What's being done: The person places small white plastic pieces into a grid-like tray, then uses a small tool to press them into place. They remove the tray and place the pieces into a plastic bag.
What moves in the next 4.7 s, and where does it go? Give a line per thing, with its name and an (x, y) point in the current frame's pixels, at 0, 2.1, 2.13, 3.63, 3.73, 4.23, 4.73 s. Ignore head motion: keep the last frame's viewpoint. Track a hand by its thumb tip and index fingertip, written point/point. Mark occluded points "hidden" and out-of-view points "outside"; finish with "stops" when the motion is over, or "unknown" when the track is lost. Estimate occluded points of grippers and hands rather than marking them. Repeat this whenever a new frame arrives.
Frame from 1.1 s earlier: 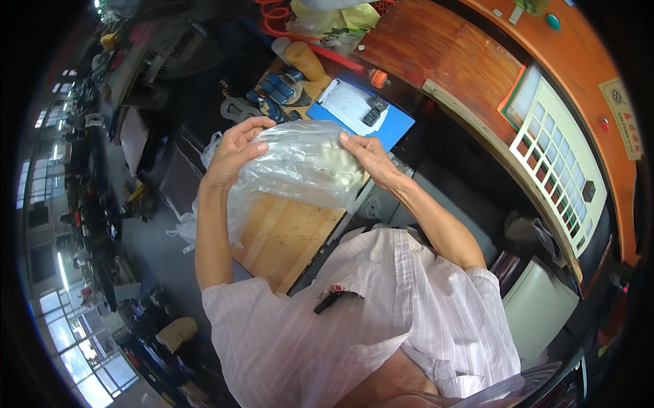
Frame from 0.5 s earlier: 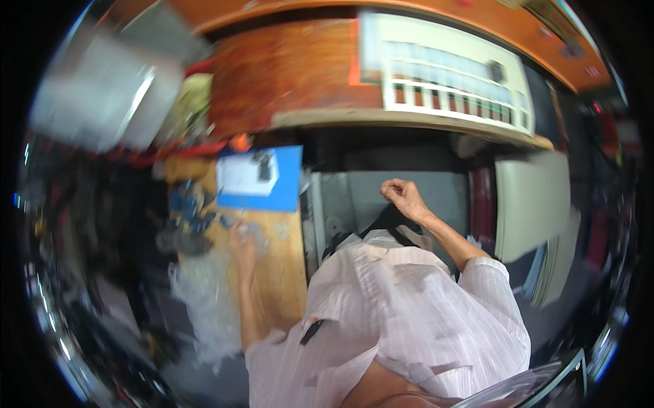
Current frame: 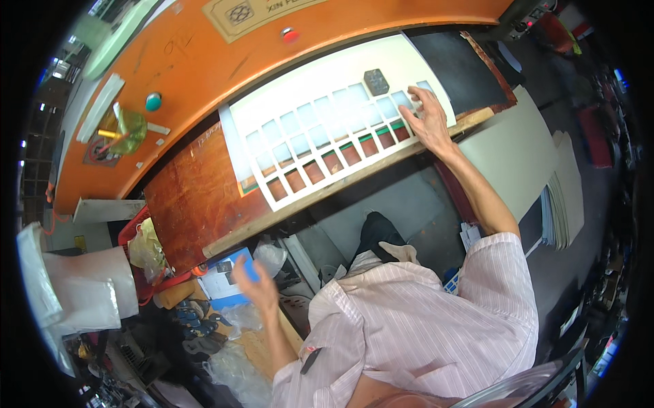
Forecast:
cream sheet with grid cut-outs: (332, 117) (354, 108) (351, 104) (346, 133) (346, 136) (337, 138) (336, 139)
small dark cutting die block: (376, 83) (376, 83) (376, 83) (376, 83) (376, 83) (374, 102) (365, 97)
left hand: (256, 265)/(243, 258) (319, 173)/(314, 177) (319, 173)/(314, 176) (319, 181)/(311, 180) (319, 181)/(312, 181) (320, 182)/(314, 184) (321, 190)/(313, 190)
right hand: (402, 108)/(410, 88) (433, 68)/(431, 64) (434, 64)/(432, 60) (281, 53)/(279, 72) (288, 51)/(274, 69) (382, 123)/(370, 94) (371, 113)/(361, 89)

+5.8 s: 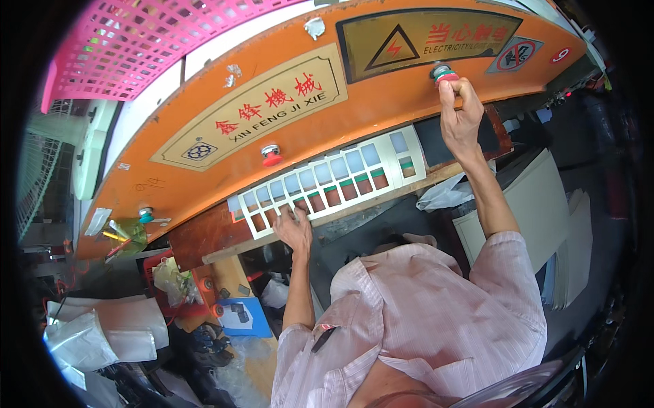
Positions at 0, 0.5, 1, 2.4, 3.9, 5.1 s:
cream sheet with grid cut-outs: (327, 173) (338, 167) (333, 169) (323, 182) (318, 165) (310, 170)
left hand: (297, 209)/(294, 212) (292, 197)/(288, 199) (290, 193)/(286, 198) (310, 246)/(305, 247) (290, 203)/(286, 209) (305, 235)/(302, 239)
right hand: (446, 88)/(448, 92) (459, 167)/(464, 162) (449, 164)/(448, 163) (364, 168)/(353, 141) (419, 158)/(422, 154) (358, 164)/(347, 137)

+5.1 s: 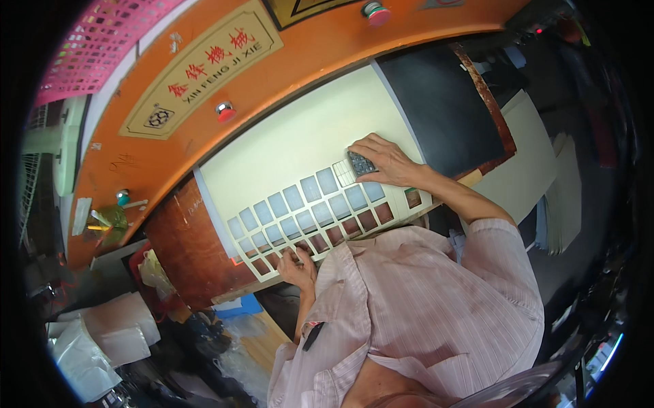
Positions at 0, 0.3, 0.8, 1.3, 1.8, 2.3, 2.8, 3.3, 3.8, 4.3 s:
small dark cutting die block: (361, 163) (389, 135) (382, 154) (382, 140) (382, 140) (382, 140) (376, 146) (403, 136) (396, 143) (391, 124)
red-brown wooden sliding board with cutting mat: (186, 247) (186, 247) (186, 247) (186, 240) (189, 267) (190, 270) (186, 247) (186, 242) (186, 242) (183, 246)
left hand: (297, 248)/(294, 251) (301, 257)/(296, 258) (297, 248)/(290, 247) (287, 227)/(284, 229) (279, 216)/(275, 218) (282, 217)/(277, 219) (293, 236)/(289, 239) (298, 260)/(293, 260) (294, 247)/(287, 245) (285, 223)/(283, 226)
right hand: (361, 181)/(351, 148) (384, 155)/(378, 121) (385, 164)/(380, 134) (456, 130)/(454, 126) (445, 191)/(445, 184) (429, 179)/(427, 175) (375, 166)/(372, 132) (397, 151)/(391, 119) (395, 159)/(388, 130) (452, 135)/(453, 132)

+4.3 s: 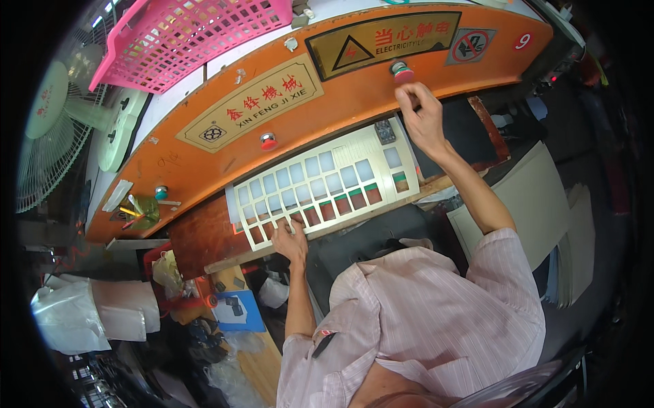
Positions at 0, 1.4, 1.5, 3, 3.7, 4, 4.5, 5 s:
small dark cutting die block: (385, 132) (385, 132) (385, 132) (240, 190) (232, 180) stops
red-brown wooden sliding board with cutting mat: (201, 235) (205, 236) (203, 231) (204, 227) (201, 236) (199, 240) (198, 241) (196, 247)
left hand: (293, 221)/(291, 225) (298, 227)/(296, 232) (299, 231)/(296, 235) (326, 243)/(319, 242) (313, 233)/(307, 233) (305, 225)/(300, 228) (302, 221)/(296, 226) (302, 216)/(297, 222)
right hand: (396, 93)/(400, 94) (406, 154)/(414, 143) (388, 149)/(392, 127) (256, 206)/(247, 188) (359, 92)/(360, 94) (401, 57)/(403, 63) (403, 127)/(406, 131) (390, 125)/(392, 128)

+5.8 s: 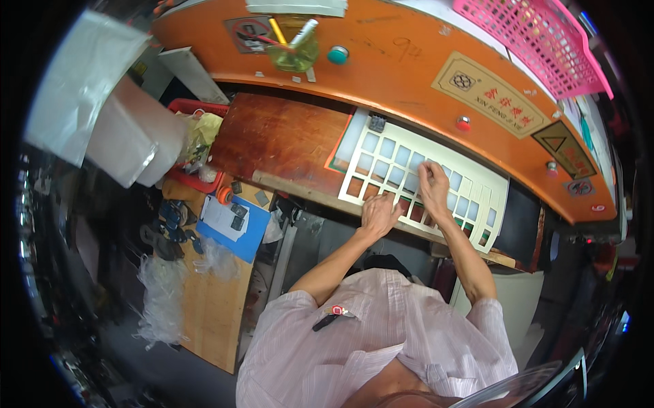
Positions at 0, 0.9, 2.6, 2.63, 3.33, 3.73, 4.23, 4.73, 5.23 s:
cream sheet with grid cut-outs: (427, 178) (419, 170) (431, 181) (430, 181) (413, 214) (408, 218) (407, 203) (416, 194) (421, 183)
small dark cutting die block: (376, 123) (386, 132) hidden hidden (376, 178) (391, 194) (396, 180) (403, 156) (403, 156)
red-brown wooden sliding board with cutting mat: (278, 138) (294, 124) (288, 138) (287, 138) (273, 166) (273, 166) (273, 166) (277, 158) (284, 145)
left hand: (398, 205)/(391, 203) (394, 222)/(388, 220) (393, 190)/(385, 192) (393, 192)/(385, 193) (368, 257)/(363, 258) (364, 267)/(360, 264) (377, 251)/(372, 242) (387, 216)/(379, 214) (392, 194)/(385, 189)
right hand: (419, 167)/(421, 165) (383, 151)/(389, 128) (429, 194)/(430, 193) (429, 194)/(430, 193) (369, 185)/(375, 167) (384, 204)/(393, 183) (391, 191)/(400, 169) (525, 188)/(526, 186) (498, 205)/(497, 202)

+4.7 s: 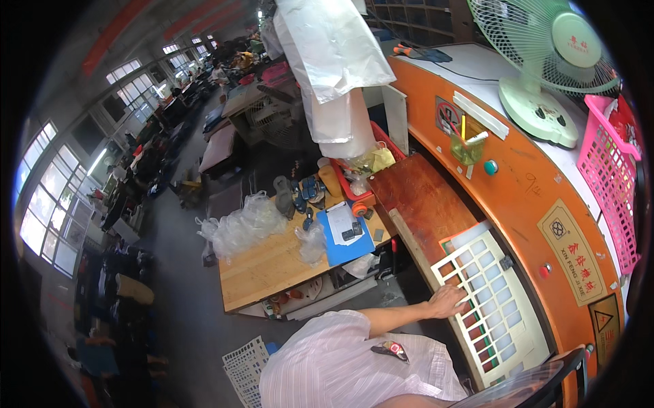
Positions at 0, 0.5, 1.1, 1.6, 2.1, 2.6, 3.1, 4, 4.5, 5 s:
cream sheet with grid cut-outs: (496, 301) (504, 296) (507, 298) (505, 302) (510, 299) (496, 306) (482, 313) (490, 306) (488, 313) (487, 315)
small dark cutting die block: (506, 263) (506, 263) (506, 263) (506, 263) (506, 263) (506, 263) (504, 270) (509, 278) hidden hidden
red-brown wooden sliding board with cutting mat: (419, 204) (429, 199) (430, 198) (430, 198) (434, 198) (433, 205) (438, 209) (420, 208) stops
left hand: (463, 304)/(458, 299) (478, 290)/(476, 283) (481, 292)/(477, 286) (484, 293)/(482, 283) (483, 288)/(476, 286) (459, 305)/(452, 302) (431, 321)/(429, 318) (455, 311)/(455, 304) (465, 303)/(461, 299) (466, 303)/(462, 297)
right hand: (580, 345)/(582, 344) (549, 352)/(550, 350) (561, 351)/(564, 348) (569, 354)/(572, 350) (514, 311)/(512, 313) (502, 290)/(512, 287) (496, 273)/(504, 271) (556, 336)/(558, 334) (564, 387)/(569, 385) (544, 385)/(549, 382)

